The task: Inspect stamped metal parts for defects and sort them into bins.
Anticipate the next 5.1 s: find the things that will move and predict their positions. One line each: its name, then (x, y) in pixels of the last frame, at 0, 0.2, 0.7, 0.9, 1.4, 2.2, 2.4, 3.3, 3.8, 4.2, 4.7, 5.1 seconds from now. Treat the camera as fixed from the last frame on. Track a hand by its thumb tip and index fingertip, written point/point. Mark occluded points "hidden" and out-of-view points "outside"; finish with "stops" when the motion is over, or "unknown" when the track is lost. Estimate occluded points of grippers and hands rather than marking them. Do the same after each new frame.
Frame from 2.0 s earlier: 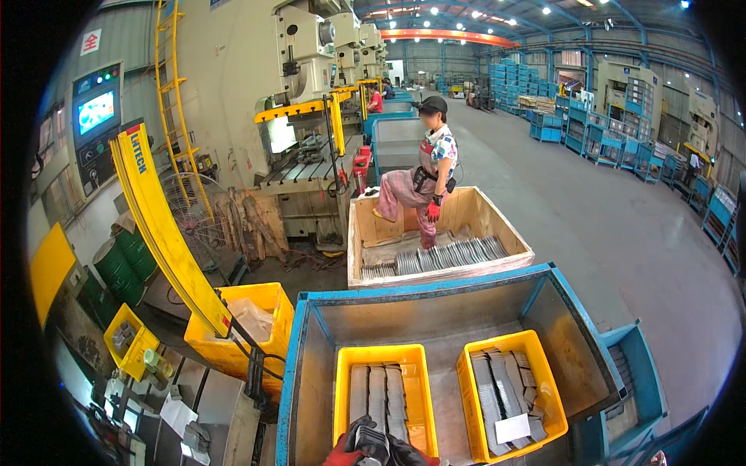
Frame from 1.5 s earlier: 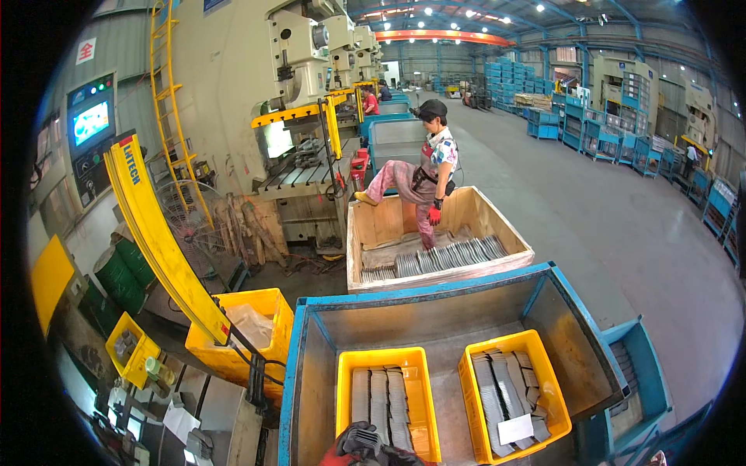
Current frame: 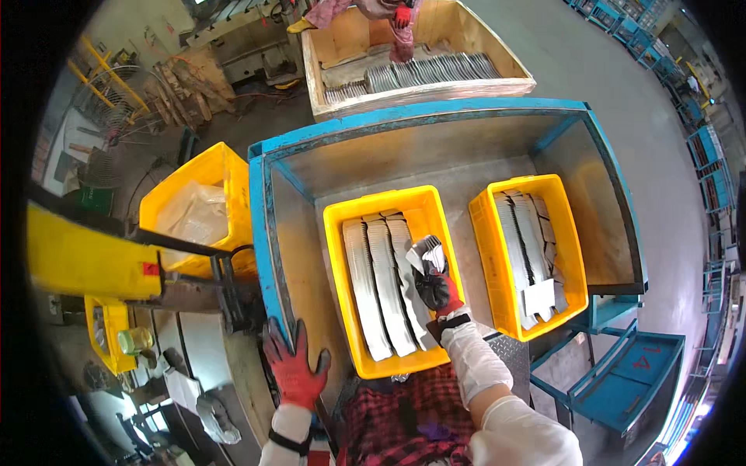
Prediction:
stack of stamped metal plates: (427, 255) (425, 232) (413, 227) (409, 231) (409, 230) (409, 233) (405, 229) (402, 226) (403, 227) (409, 229) (412, 240) (409, 247)
right hand: (425, 272)/(423, 261) (422, 241)/(428, 232) (414, 227)/(432, 211) (415, 229)/(426, 215) (415, 225)/(432, 217) (416, 239)/(438, 227) (405, 240)/(427, 226) (402, 237)/(411, 223) (399, 241)/(414, 221) (404, 247)/(423, 232) (406, 252)/(415, 244) (401, 261)/(417, 244)

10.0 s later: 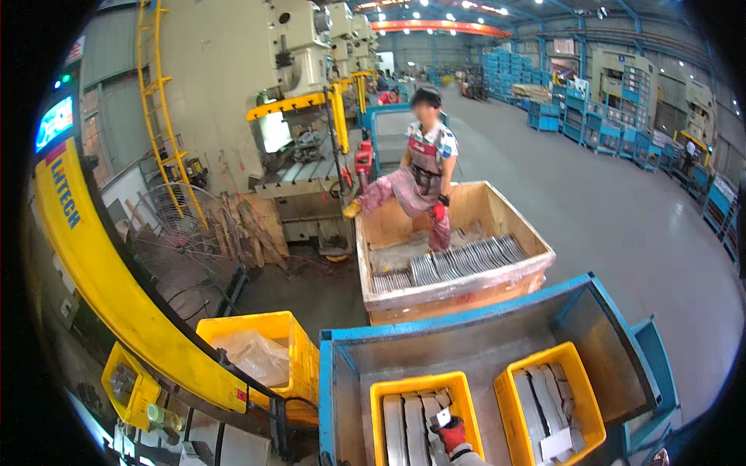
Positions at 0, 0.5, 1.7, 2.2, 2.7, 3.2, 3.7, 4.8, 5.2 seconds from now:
stack of stamped metal plates: (443, 417) (443, 429) (443, 434) (439, 434) stops
right hand: (431, 429)/(447, 420) (433, 437)/(443, 431) (435, 443)/(444, 437) (432, 443)/(440, 436) (433, 443)/(439, 436) (430, 445)/(438, 438) (428, 444)/(437, 435) stops

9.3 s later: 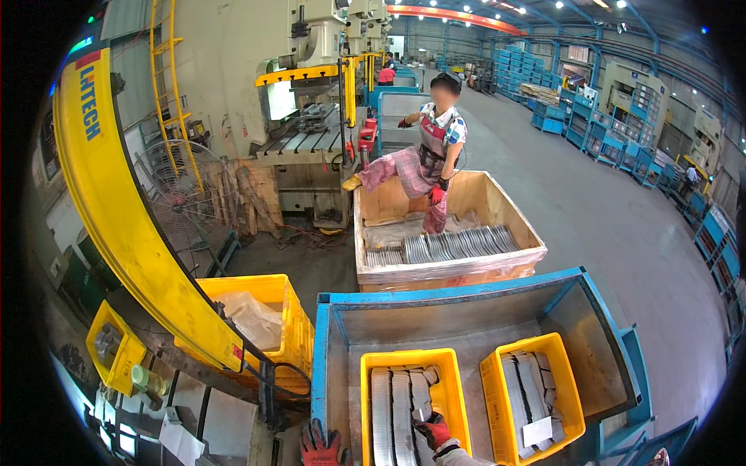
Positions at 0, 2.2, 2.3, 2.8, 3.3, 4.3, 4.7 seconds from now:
stack of stamped metal plates: (422, 414) (435, 375) (428, 373) (442, 379) (426, 380) (430, 375) (430, 375)
right hand: (414, 423)/(420, 415) (427, 379)/(438, 377) (434, 377)/(439, 376) (438, 382)/(442, 382) (431, 385)/(431, 387) (432, 393)/(444, 387) (452, 427)/(473, 414)

